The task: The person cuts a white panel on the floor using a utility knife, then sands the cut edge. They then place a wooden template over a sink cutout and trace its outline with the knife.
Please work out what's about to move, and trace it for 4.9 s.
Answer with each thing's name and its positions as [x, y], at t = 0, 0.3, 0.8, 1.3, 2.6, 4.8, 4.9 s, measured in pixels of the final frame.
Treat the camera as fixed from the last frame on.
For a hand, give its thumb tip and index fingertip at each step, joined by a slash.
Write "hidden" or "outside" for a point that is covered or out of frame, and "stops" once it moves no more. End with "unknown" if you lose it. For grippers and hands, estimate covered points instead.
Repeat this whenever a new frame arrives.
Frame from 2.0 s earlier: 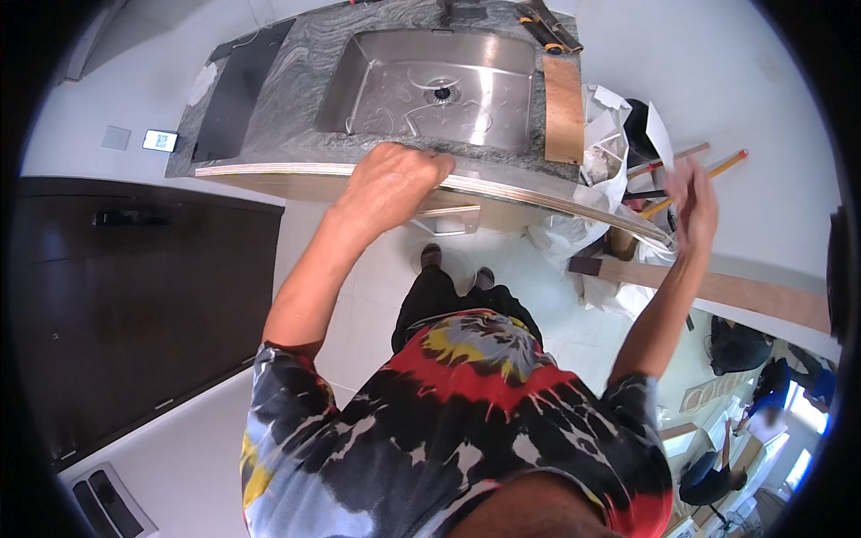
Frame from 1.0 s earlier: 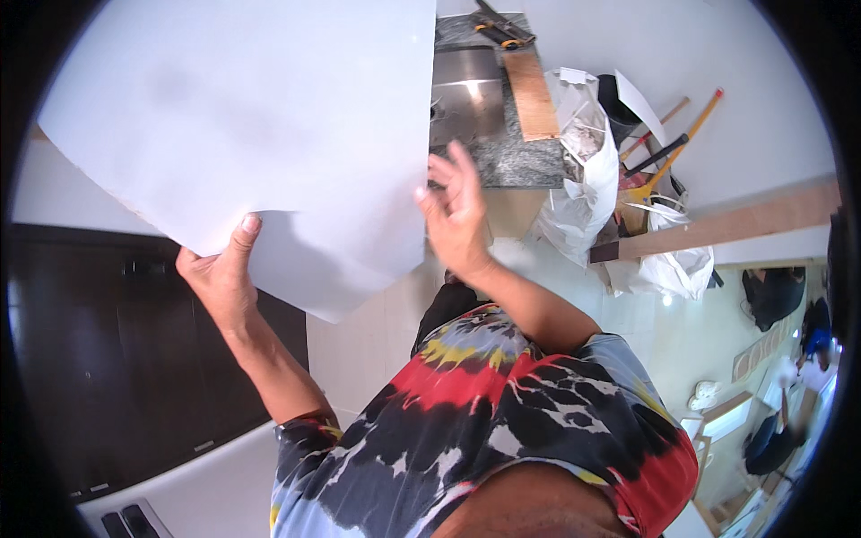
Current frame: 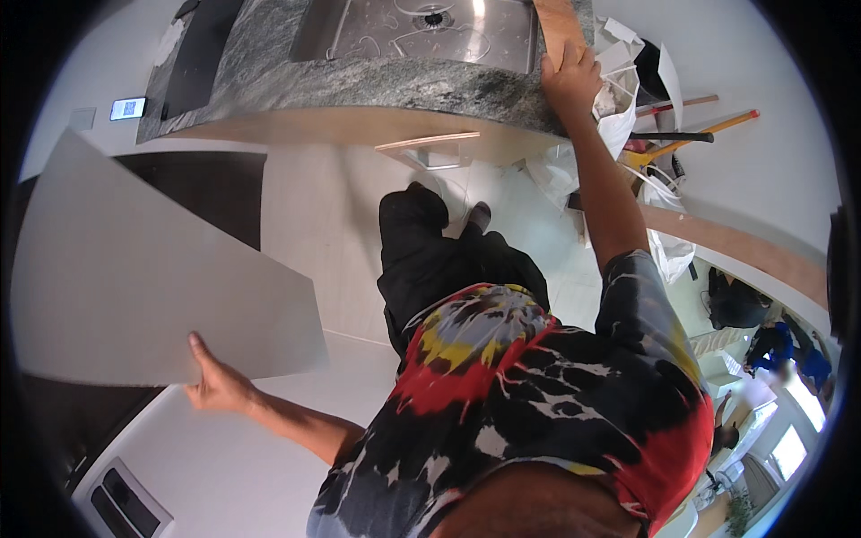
white laminated plywood panel: [155, 276] [187, 266] [233, 263] [273, 268] [506, 264] [483, 334] [467, 353]
L-shaped white laminate sheet: [670, 83] [670, 83] [670, 83] [670, 83] [670, 83] hidden [552, 159]
brown wood veneer strip: [560, 27] [558, 46] [569, 54] stops
left hand: [189, 336]/[189, 338] [227, 323]/[222, 324] [257, 308]/[252, 309] [284, 316]/[277, 313] [462, 308]/[454, 302] [493, 383]/[486, 382] [488, 398]/[483, 398]
right hand: [543, 59]/[568, 42] [536, 58]/[565, 41] [526, 177]/[538, 160] [497, 347]/[504, 355] [598, 258]/[595, 261] unknown

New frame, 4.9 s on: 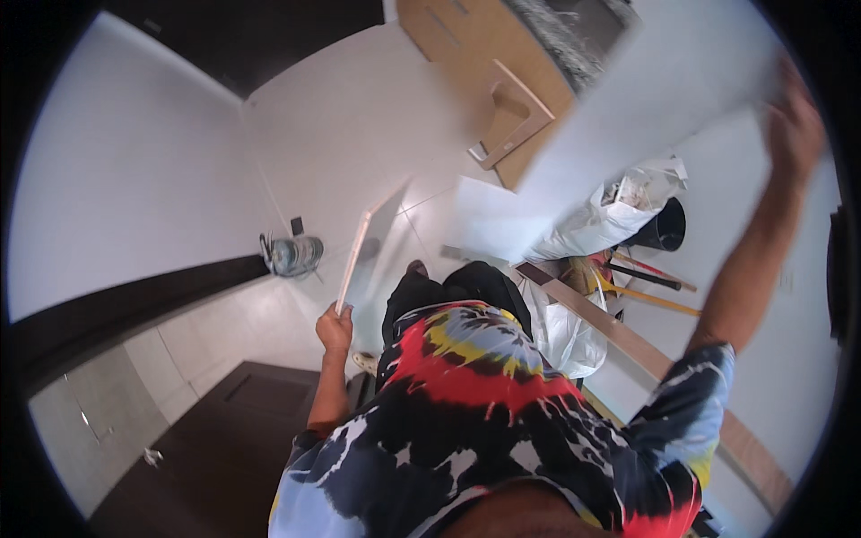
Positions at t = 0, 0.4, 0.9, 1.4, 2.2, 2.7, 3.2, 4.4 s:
white laminated plywood panel: [374, 249] [327, 298] [308, 328] [333, 233] [421, 245] [448, 236] [421, 224] [359, 187]
L-shaped white laminate sheet: [619, 121] [336, 85] [344, 137] [380, 135] stops
yellow and black utility knife: [684, 98] [684, 98] [684, 98] [684, 98] [684, 98] [697, 106] [495, 161] [391, 169]
left hand: [348, 308]/[341, 306] [350, 346]/[341, 350] [349, 351]/[342, 355] [320, 311]/[311, 309] [358, 268]/[363, 247] [388, 224]/[402, 202] [366, 212]/[381, 198] [334, 183]/[341, 172]
right hand: [759, 55]/[753, 51] [343, 14]/[335, 10] [386, 164]/[368, 159] [458, 235]/[460, 231] [674, 103]/[674, 111] [698, 104]/[704, 113] [506, 191]/[517, 191] [392, 184]/[400, 187]

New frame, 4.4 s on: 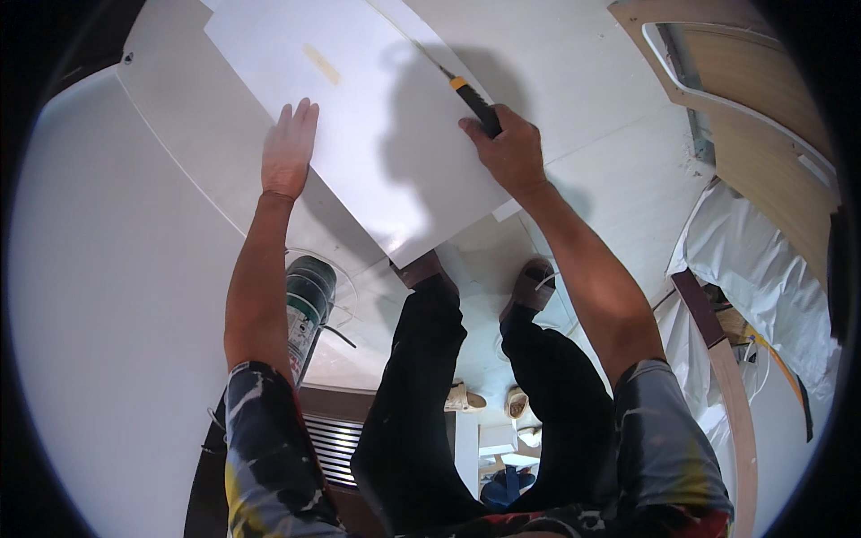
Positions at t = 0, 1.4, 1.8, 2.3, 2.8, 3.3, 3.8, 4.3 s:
white laminated plywood panel: [370, 121] [343, 87] [333, 70] [347, 77] stops
yellow and black utility knife: [467, 94] outside outside outside outside outside outside [439, 73]
left hand: [302, 135]/[312, 104] [371, 63]/[349, 45] outside outside outside outside outside outside
right hand: [465, 123]/[489, 129] [536, 28]/[553, 15] [547, 35]/[565, 20] outside outside outside outside [447, 98]/[462, 102]

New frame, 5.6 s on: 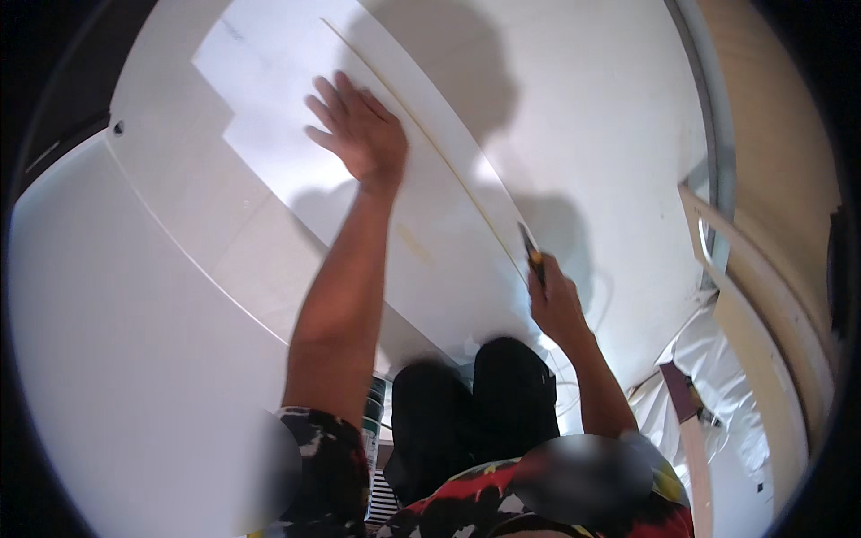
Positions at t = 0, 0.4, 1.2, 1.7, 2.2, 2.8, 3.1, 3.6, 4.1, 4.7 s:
yellow and black utility knife: [534, 257] [352, 40] [356, 45] [485, 209] [540, 311] [555, 342] [564, 306] [346, 32] [360, 53] [345, 35]
left hand: [367, 94]/[338, 75] [378, 101]/[339, 87] [374, 98]/[341, 80] [360, 91]/[334, 72] [347, 84]/[328, 74] [342, 77]/[321, 63] [361, 85]/[333, 67] [373, 99]/[337, 85] [373, 101]/[341, 82] [385, 104]/[344, 89]
right hand: [532, 276]/[537, 264] [360, 57]/[379, 60] [361, 61]/[384, 65] [487, 223]/[501, 227] [541, 321]/[549, 322] [556, 349]/[561, 346] [556, 314]/[561, 306] [350, 46]/[370, 50] [368, 68]/[389, 68] [349, 46]/[369, 50]

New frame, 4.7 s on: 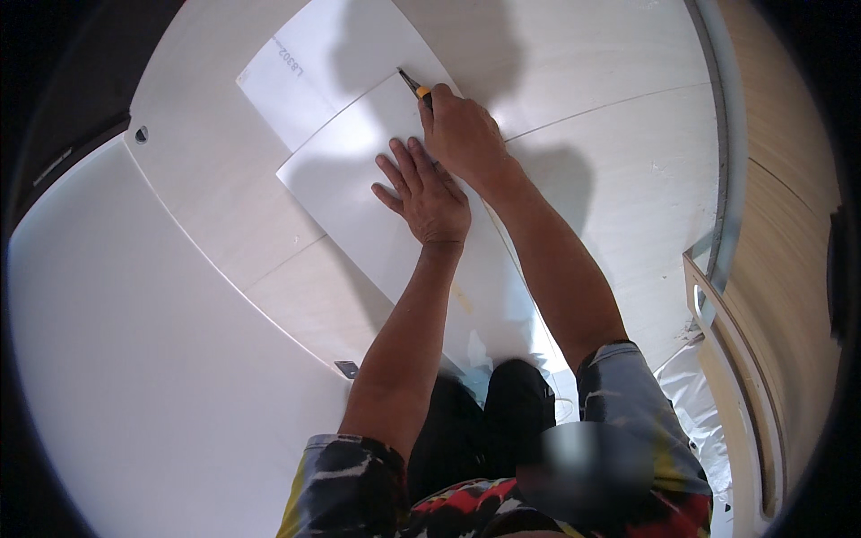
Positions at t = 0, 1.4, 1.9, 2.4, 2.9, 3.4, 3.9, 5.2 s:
yellow and black utility knife: [420, 91] [416, 82] [499, 223] [511, 256] [547, 330] [560, 367] [549, 318] [425, 84]
left hand: [446, 165]/[407, 142] [435, 163]/[404, 139] [430, 156]/[405, 131] [482, 256]/[461, 235] [483, 254]/[461, 233] [483, 254]/[461, 233] [483, 254]/[459, 232] [488, 260]/[464, 239]
right hand: [424, 107]/[441, 112] [418, 100]/[436, 106] [508, 239]/[514, 238] [519, 269]/[523, 268] [548, 339]/[555, 339] [558, 372]/[564, 372] [548, 329]/[555, 328] [430, 109]/[442, 107]

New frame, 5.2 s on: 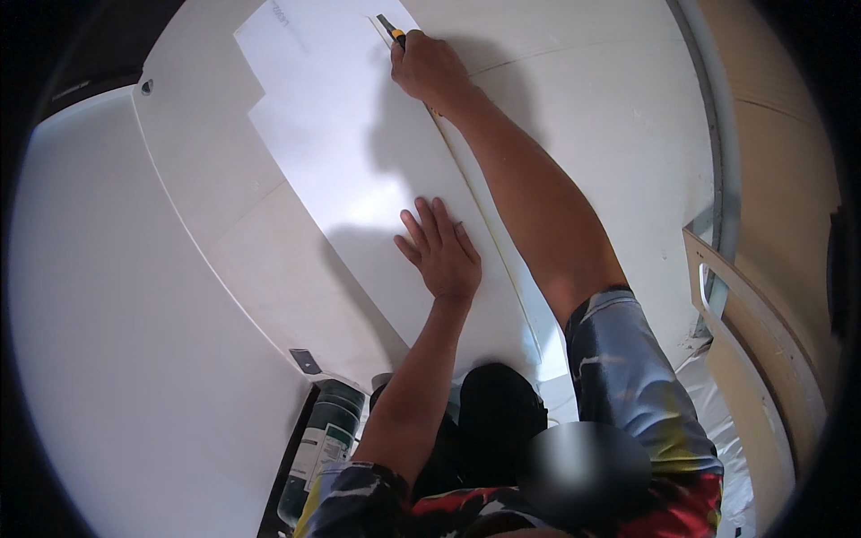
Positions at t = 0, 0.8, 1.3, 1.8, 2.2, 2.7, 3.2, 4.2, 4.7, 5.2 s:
yellow and black utility knife: [396, 34] [391, 30] [382, 26] [541, 227] [499, 201] [543, 161] [503, 121] [396, 46] [416, 56] [396, 49]
right hand: [399, 55]/[412, 57] [391, 44]/[411, 48] [394, 51]/[408, 57] [520, 243]/[531, 243] [495, 223]/[509, 196] [531, 162]/[532, 179] [483, 128]/[496, 129] [394, 51]/[414, 62] [412, 70]/[431, 80] [391, 55]/[413, 64]

